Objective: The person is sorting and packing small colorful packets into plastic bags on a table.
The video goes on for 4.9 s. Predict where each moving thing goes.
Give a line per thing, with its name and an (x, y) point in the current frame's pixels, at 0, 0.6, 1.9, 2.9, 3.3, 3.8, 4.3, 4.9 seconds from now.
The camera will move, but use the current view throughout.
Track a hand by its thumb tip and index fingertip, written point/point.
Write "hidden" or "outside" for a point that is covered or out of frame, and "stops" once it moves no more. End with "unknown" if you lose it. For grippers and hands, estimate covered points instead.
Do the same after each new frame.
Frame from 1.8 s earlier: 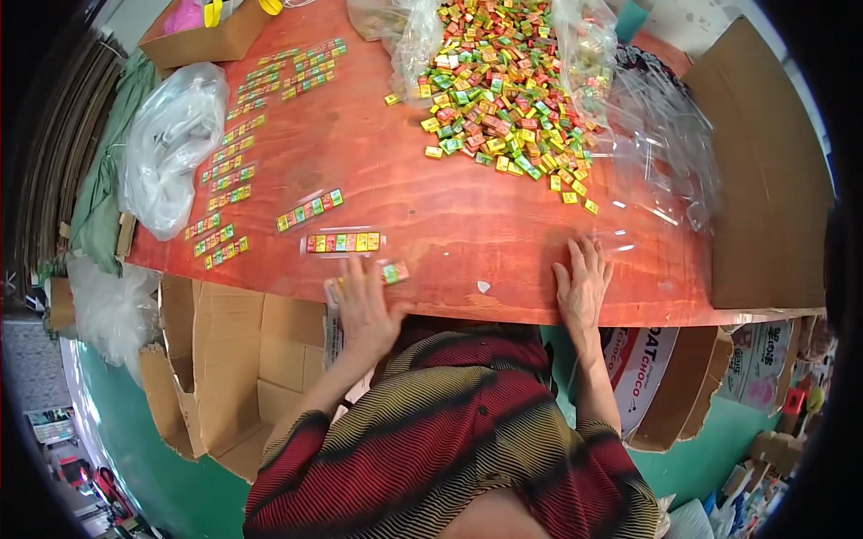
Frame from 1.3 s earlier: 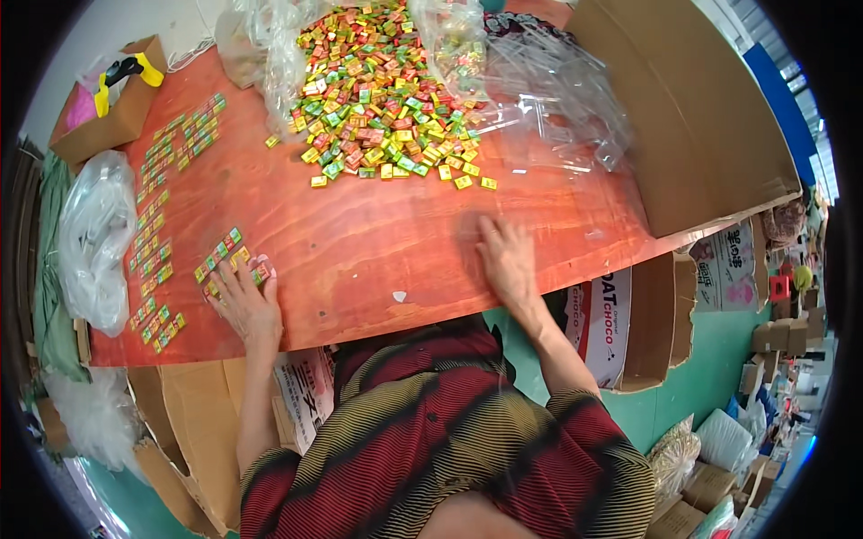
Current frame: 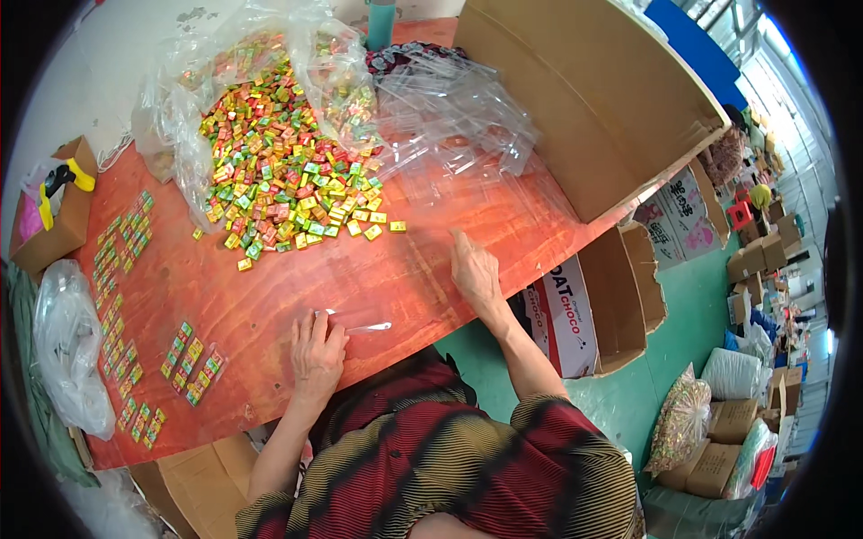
clear plastic tray: (352, 321) (334, 327) (328, 343) stops
clear plastic tray: (442, 225) (398, 290) hidden hidden hidden hidden hidden hidden
row of small colorful packets: hidden hidden (295, 274) (291, 281) (291, 285) (312, 273) (318, 264) (321, 264)
left hand: (350, 341)/(339, 325) (353, 346)/(331, 312) (295, 292)/(285, 277) (300, 289)/(293, 273) (302, 294)/(289, 278) (328, 285)/(311, 258) (336, 274)/(322, 248) (335, 267)/(326, 251)
right hand: (455, 254)/(455, 238) (394, 322)/(383, 288) (327, 259)/(314, 250) (325, 239)/(325, 234) (315, 273)/(318, 267) (337, 248)/(331, 237) (338, 250)/(335, 240) (358, 265)/(360, 249)

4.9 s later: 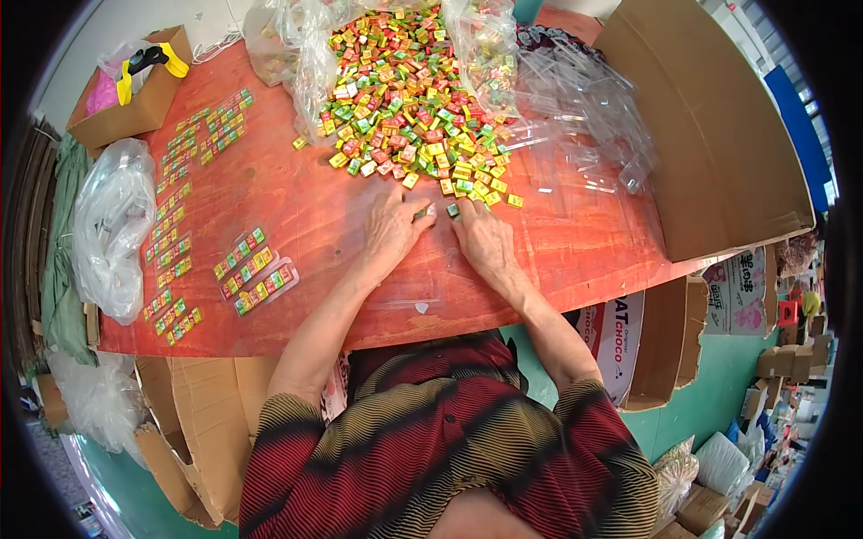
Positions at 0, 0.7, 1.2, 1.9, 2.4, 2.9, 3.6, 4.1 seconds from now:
row of small colorful packets: (417, 214) (424, 223) (426, 222) (433, 222) (441, 221) (431, 222) (403, 285) (391, 286)
left hand: (430, 222)/(426, 203) (427, 236)/(423, 217) (426, 234)/(422, 216) (430, 237)/(430, 215) (432, 233)/(431, 214) (423, 240)/(425, 212) (401, 292)/(398, 269) (405, 328)/(378, 281)
right hand: (454, 227)/(461, 212) (471, 214)/(475, 209) (463, 210)/(454, 197) (488, 219)/(486, 207) (473, 225)/(473, 215) (457, 234)/(460, 213) (430, 296)/(423, 269) (415, 347)/(421, 288)

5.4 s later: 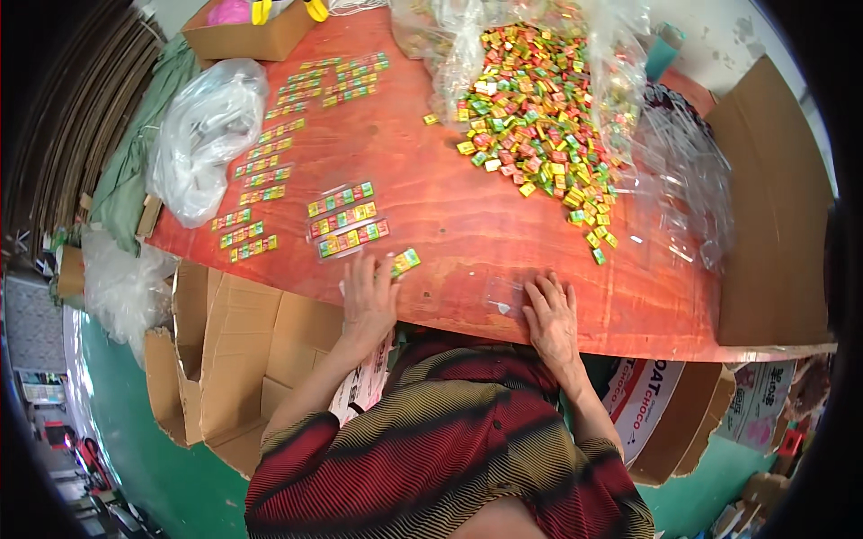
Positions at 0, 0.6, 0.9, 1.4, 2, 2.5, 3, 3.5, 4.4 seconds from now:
clear tray of colorful packets: (340, 199) (340, 199) (337, 117) (361, 107) stops
clear tray of colorful packets: (343, 220) (342, 173) (346, 129) (366, 127) stops
clear tray of colorful packets: (353, 239) (352, 192) (343, 149) (346, 138) stops
clear plastic tray: (380, 274) (331, 219) (327, 174) (328, 156) stops
row of small colorful packets: (388, 269) (361, 219) (348, 194) (328, 156) stops
left hand: (402, 289)/(394, 257) (368, 210)/(356, 176) (358, 167)/(354, 138) (413, 172)/(414, 143) (505, 238)/(514, 215) (493, 238)/(496, 216) (503, 238)/(508, 220) (517, 246)/(525, 228) (496, 242)/(502, 216)
right hand: (531, 310)/(532, 286) (537, 316)/(539, 293) (533, 318)/(535, 293) (530, 275)/(533, 246) (547, 235)/(539, 212) (526, 273)/(529, 253) (529, 241)/(526, 223) (541, 248)/(542, 242) (526, 253)/(530, 230)

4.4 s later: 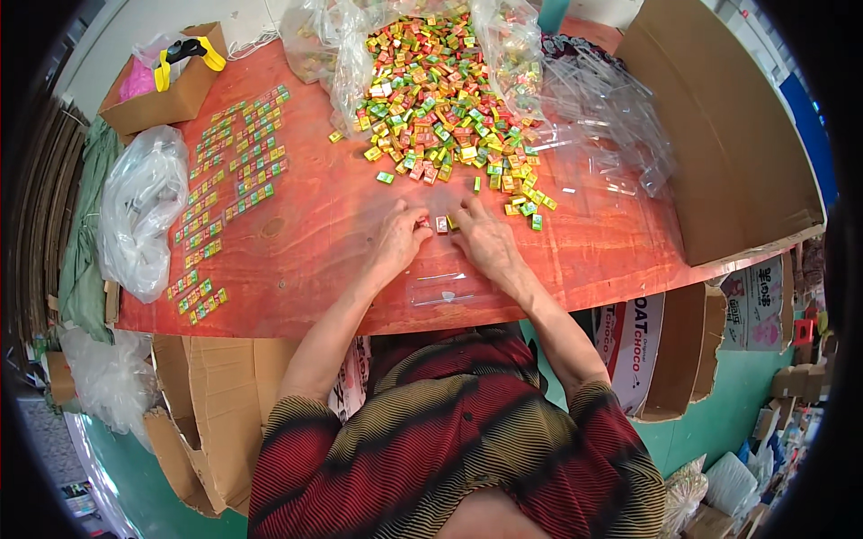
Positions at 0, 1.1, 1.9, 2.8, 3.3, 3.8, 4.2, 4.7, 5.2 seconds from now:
row of small colorful packets: (441, 224) (472, 227) (462, 226) (440, 231) (440, 230) (446, 229) (450, 230) (451, 236) (452, 241)
left hand: (431, 236)/(429, 209) (469, 240)/(471, 220) (464, 247)/(460, 206) (440, 248)/(439, 220) (430, 247)/(428, 220) (429, 247)/(422, 219) (446, 250)/(439, 214) (439, 249)/(439, 222) (453, 258)/(449, 228)
right hand: (462, 238)/(459, 215) (481, 240)/(481, 219) (495, 242)/(494, 213) (519, 221)/(516, 214) (492, 219)/(496, 214) (468, 235)/(479, 222) (484, 246)/(485, 221) (467, 253)/(459, 225) (464, 256)/(458, 227)

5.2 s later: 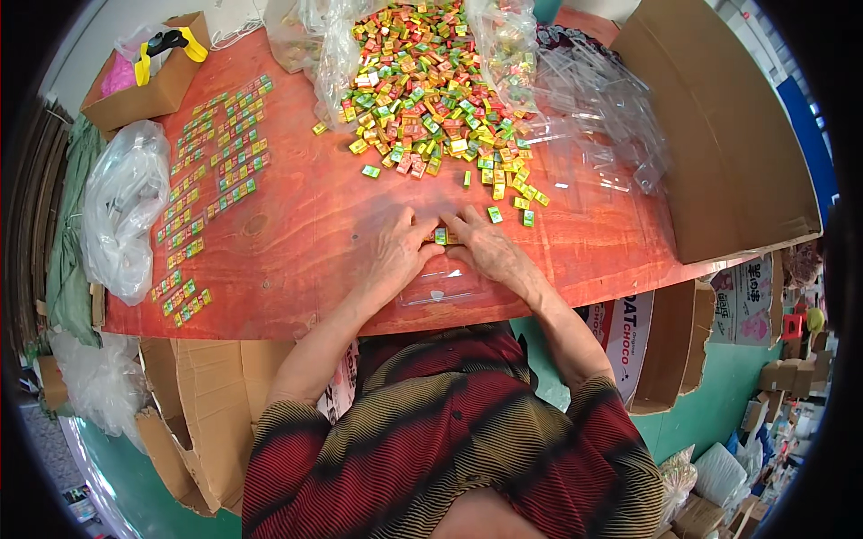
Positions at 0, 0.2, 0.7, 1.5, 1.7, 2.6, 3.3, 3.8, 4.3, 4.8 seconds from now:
clear plastic tray: (438, 286) (438, 286) (438, 286) (438, 286) (438, 286) (438, 286) (427, 291) (373, 266) (348, 252) (318, 248)
clear plastic tray: hidden hidden hidden hidden hidden hidden hidden hidden (555, 157) (531, 203)
row of small colorful packets: (440, 236) (444, 235) (443, 236) (444, 234) (448, 235) (444, 236) (431, 292) (377, 267) (353, 250) (325, 244)
left hand: (440, 253)/(436, 223) (442, 253)/(439, 224) (441, 252)/(438, 225) (441, 249)/(439, 224) (444, 252)/(443, 224) (434, 245)/(438, 221) (432, 321)/(417, 285) (390, 307)/(374, 260) (364, 281)/(349, 242) (334, 265)/(320, 235)
right hand: (452, 251)/(446, 221) (472, 231)/(469, 209) (437, 188)/(438, 177) (492, 252)/(497, 216) (471, 255)/(470, 220) (468, 247)/(463, 224) (448, 346)/(459, 290) (493, 232)/(519, 194) (524, 171)/(541, 153) (532, 231)/(544, 203)

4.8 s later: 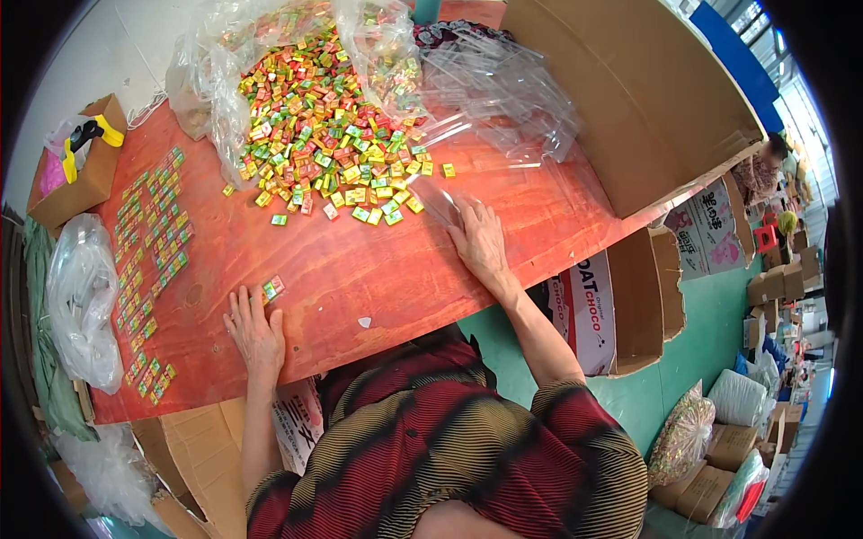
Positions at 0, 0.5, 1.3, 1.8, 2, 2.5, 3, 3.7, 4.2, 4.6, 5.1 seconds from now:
clear plastic tray: (256, 302) (253, 303) (253, 303) (253, 303) (250, 302) (220, 301) stops
clear plastic tray: (442, 206) (423, 249) (383, 300) (363, 314) (374, 310) stops
clear plastic tray: (475, 216) (479, 251) (495, 212) (500, 204) (500, 204) (500, 204) hidden hidden hidden hidden hidden
row of small colorful packets: (262, 296) (253, 303) (253, 303) (253, 303) (249, 302) (219, 301) stops
handful of colorful packets: hidden hidden hidden hidden hidden hidden (329, 146) (351, 94) (339, 83) (349, 108) (362, 179)
left hand: (278, 313)/(259, 287) (344, 302)/(329, 266) (392, 310)/(387, 295) (353, 320)/(330, 288) (292, 296)/(261, 271) (315, 245)/(289, 220) (325, 160)/(295, 120) (337, 121)/(300, 90) (341, 82)/(320, 80) (341, 95)/(347, 98) (364, 183)/(353, 165)
right hand: (458, 232)/(462, 201) (443, 267)/(435, 238) (461, 251)/(455, 222) (413, 314)/(403, 298) (394, 278)/(383, 248) (346, 229)/(335, 206) (359, 157)/(349, 120) (396, 93)/(382, 62) (344, 94)/(349, 75) (343, 109)/(346, 96) (372, 199)/(362, 157)

